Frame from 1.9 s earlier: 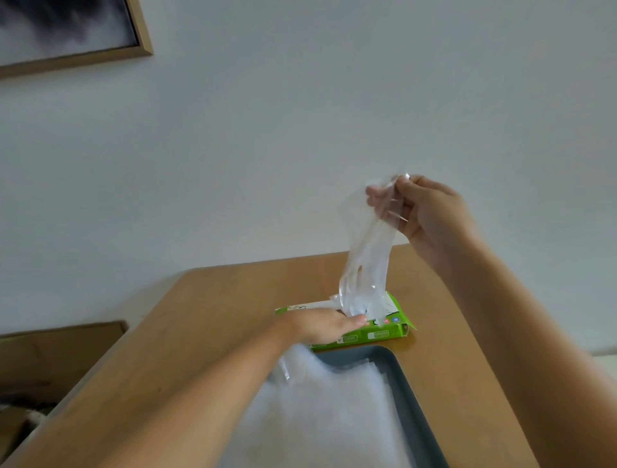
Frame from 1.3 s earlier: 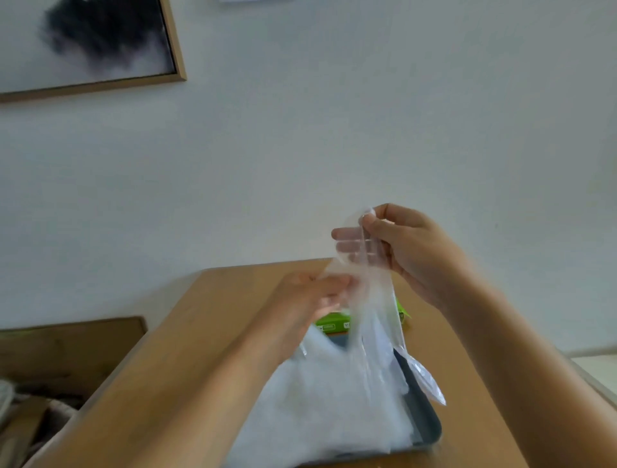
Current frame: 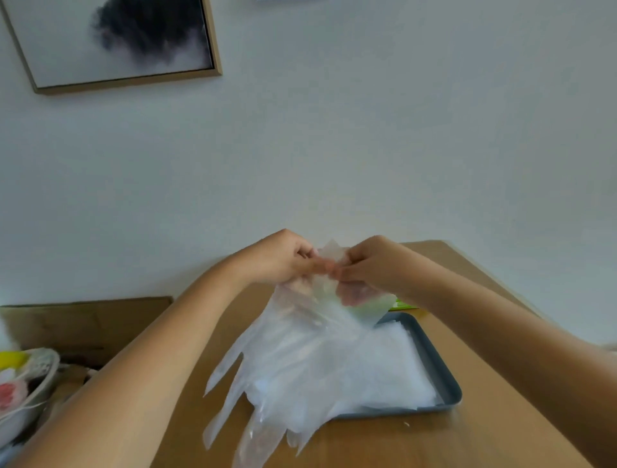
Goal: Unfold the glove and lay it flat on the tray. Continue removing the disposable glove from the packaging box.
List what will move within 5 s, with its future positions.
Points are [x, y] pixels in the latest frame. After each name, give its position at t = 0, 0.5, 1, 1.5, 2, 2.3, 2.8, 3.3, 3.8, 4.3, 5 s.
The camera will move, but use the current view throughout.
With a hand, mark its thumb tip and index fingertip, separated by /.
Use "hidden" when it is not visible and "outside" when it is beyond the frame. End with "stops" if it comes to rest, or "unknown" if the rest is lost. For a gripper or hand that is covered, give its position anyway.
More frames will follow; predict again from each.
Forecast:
clear plastic glove: [304, 338] [328, 343] [350, 361] [348, 362] [342, 361] [342, 361] [342, 361] [342, 361] [342, 361] [342, 361] hidden
clear plastic glove: [384, 279] [384, 279] [384, 279] [384, 279] [384, 279] [384, 279] [368, 258] [377, 256] [369, 245] [367, 265] [331, 318]
left hand: [342, 261]/[315, 277] [321, 324]/[305, 319] [342, 316]/[345, 317] [362, 382]/[347, 331] [330, 308]/[320, 296] [359, 290]/[358, 285] [365, 306]/[367, 298] [375, 248]/[365, 230] [349, 212]/[356, 220] [393, 213]/[375, 231] [311, 296]/[308, 298]
right hand: [333, 276]/[336, 282] [377, 322]/[376, 326] [390, 340]/[386, 337] [375, 389]/[356, 338] [387, 304]/[371, 274] [388, 283]/[361, 272] [375, 233]/[376, 236] [373, 224]/[387, 230] [398, 221]/[385, 228] [392, 232]/[379, 220] [351, 291]/[350, 292]

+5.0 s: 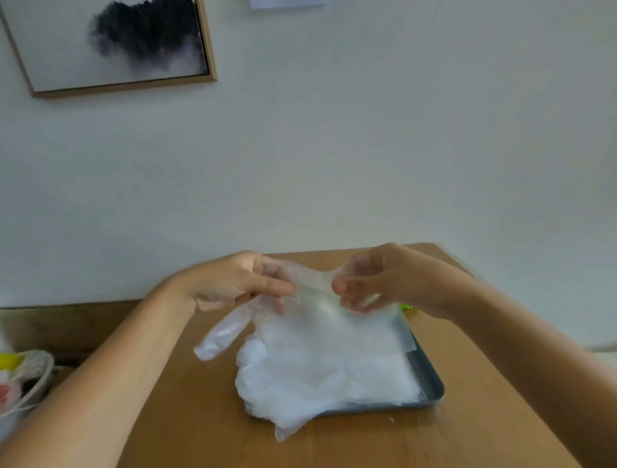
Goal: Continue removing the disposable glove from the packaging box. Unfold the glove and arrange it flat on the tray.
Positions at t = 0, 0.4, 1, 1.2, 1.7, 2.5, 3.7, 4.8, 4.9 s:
clear plastic glove: [318, 318] [310, 334] [335, 366] [346, 365] [327, 369] [335, 367] stops
clear plastic glove: hidden hidden hidden hidden hidden hidden [366, 278] [383, 273] [389, 283]
clear plastic glove: hidden hidden hidden hidden hidden hidden hidden [422, 305] [432, 318]
left hand: [297, 296]/[295, 299] [279, 289]/[292, 292] [333, 301]/[339, 301] [346, 355]/[337, 343] [337, 394]/[307, 333] [341, 383]/[335, 325] [340, 301]/[340, 287] [381, 254]/[349, 252] [378, 258]/[365, 263]
right hand: [334, 291]/[334, 292] [346, 295]/[346, 304] [375, 337]/[370, 348] [378, 336]/[375, 347] [355, 386]/[338, 342] [345, 397]/[323, 343] [363, 265]/[364, 267] [393, 281]/[396, 293] [401, 293]/[406, 304]

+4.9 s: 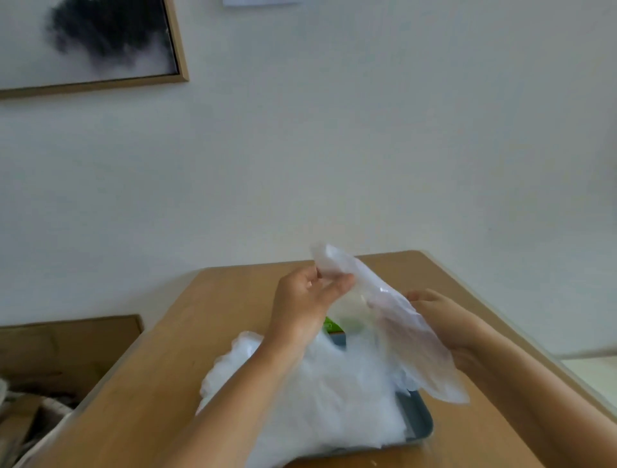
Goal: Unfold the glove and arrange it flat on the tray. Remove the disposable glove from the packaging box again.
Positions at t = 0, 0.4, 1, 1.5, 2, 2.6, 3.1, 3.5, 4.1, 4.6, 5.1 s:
clear plastic glove: [371, 304] [386, 315] [316, 305] [299, 408] [293, 392] [303, 394] [322, 391] [314, 399] [317, 406] [317, 406] hidden
clear plastic glove: [419, 352] [435, 396] [466, 392] [498, 448] [498, 448] [498, 448] [498, 448] [498, 448] [543, 452] [415, 428] [258, 410]
left hand: [358, 275]/[344, 280] [363, 280]/[366, 305] [286, 228]/[295, 256] [336, 339]/[327, 349] [263, 351]/[264, 358] [265, 368]/[269, 366] [323, 381]/[316, 349] [316, 433]/[278, 357] [332, 380]/[296, 325] [375, 404]/[385, 384] [254, 376]/[254, 374]
right hand: [385, 314]/[390, 330] [423, 298]/[411, 316] [467, 381]/[456, 380] [372, 313]/[355, 319] [340, 346]/[338, 345] [354, 377]/[361, 382] [355, 363]/[366, 347] [355, 428]/[338, 366] [479, 379]/[448, 348] [396, 347]/[365, 305] [323, 341]/[321, 355]

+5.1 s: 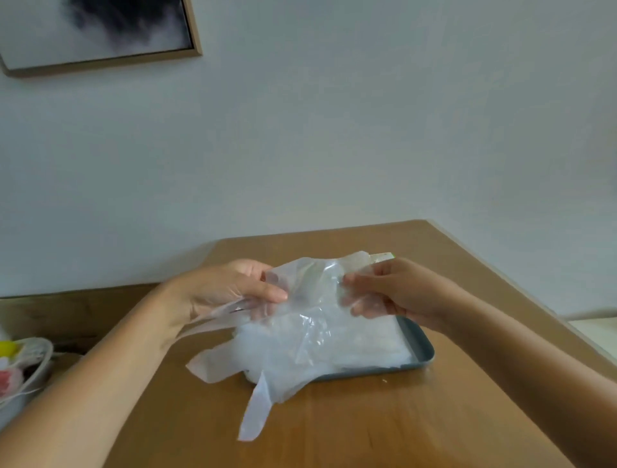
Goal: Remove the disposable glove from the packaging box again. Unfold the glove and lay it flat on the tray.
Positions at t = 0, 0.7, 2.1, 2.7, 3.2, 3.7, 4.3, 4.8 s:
clear plastic glove: [299, 318] [318, 334] [323, 340] [328, 336] stops
clear plastic glove: hidden hidden hidden hidden [357, 267] [357, 263] [367, 237] [355, 242]
left hand: [289, 303]/[288, 303] [283, 287]/[290, 275] [331, 357]/[305, 302] [315, 269]/[311, 258] [325, 277]/[335, 271] [326, 279]/[335, 271] [326, 278]/[336, 272] [339, 244]/[330, 241]
right hand: [343, 278]/[340, 292] [370, 303]/[362, 296] [355, 358]/[331, 308] [353, 259]/[352, 261] [351, 266]/[351, 269] [348, 266]/[344, 255] [381, 222]/[373, 237] [364, 238]/[354, 225]

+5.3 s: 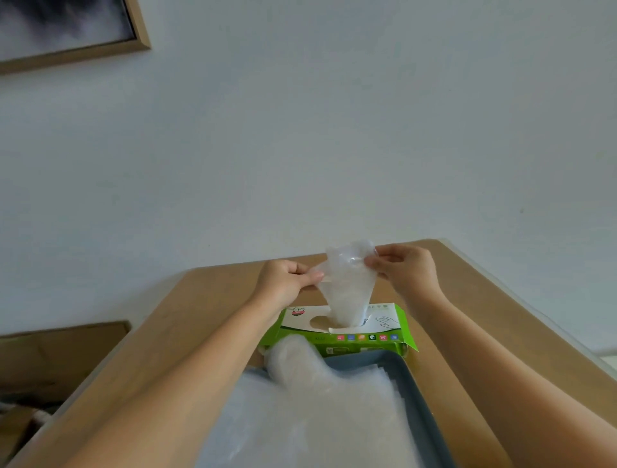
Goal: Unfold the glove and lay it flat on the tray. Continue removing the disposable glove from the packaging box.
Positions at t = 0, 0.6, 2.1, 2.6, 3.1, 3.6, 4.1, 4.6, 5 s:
clear plastic glove: [347, 280] [338, 286] [353, 231] [330, 304] [256, 340] outside outside [261, 444] [287, 446]
left hand: [323, 275]/[319, 280] [345, 279]/[328, 254] [316, 319]/[323, 323] [273, 263]/[330, 267] [205, 260]/[238, 288] [197, 321]/[217, 352] [34, 446]/[105, 410] [223, 389]/[201, 396] [245, 401]/[235, 400]
right hand: [366, 262]/[367, 256] [343, 269]/[347, 267] [382, 183]/[376, 187] [353, 198]/[343, 203] [335, 359]/[305, 305] [147, 335]/[175, 271] [225, 348]/[217, 366] [317, 391]/[309, 381] [361, 424]/[356, 387]

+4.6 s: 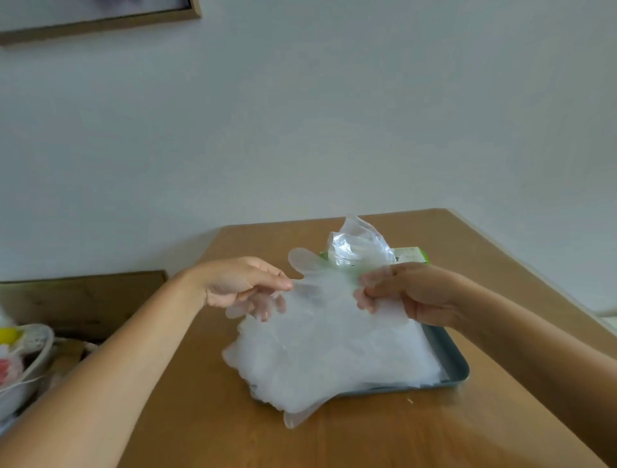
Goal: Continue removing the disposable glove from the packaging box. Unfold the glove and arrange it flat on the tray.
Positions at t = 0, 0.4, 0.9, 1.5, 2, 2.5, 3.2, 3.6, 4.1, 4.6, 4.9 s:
clear plastic glove: [328, 323] [335, 338] [353, 342] [343, 345] stops
clear plastic glove: [360, 243] [360, 243] [360, 243] [360, 243] [360, 243] [366, 238] [373, 227] [387, 198] [401, 214] [366, 226] [338, 230]
clear plastic glove: hidden hidden hidden hidden hidden hidden [389, 249] [368, 245] [339, 240] stops
left hand: [297, 292]/[280, 297] [304, 309]/[295, 309] [356, 308]/[352, 301] [349, 383]/[325, 304] [323, 274]/[317, 248] [372, 275]/[365, 265] [389, 217]/[356, 231] [348, 216]/[348, 223] [303, 165]/[312, 201] [341, 226]/[346, 230] [304, 209]/[304, 215]
right hand: [364, 295]/[358, 288] [390, 323]/[385, 302] [395, 327]/[389, 306] [375, 374]/[354, 309] [368, 255]/[369, 233] [369, 217]/[368, 221] [363, 197]/[368, 201] [407, 173]/[402, 177] [414, 142]/[413, 145] [372, 258]/[375, 227] [407, 226]/[400, 200]

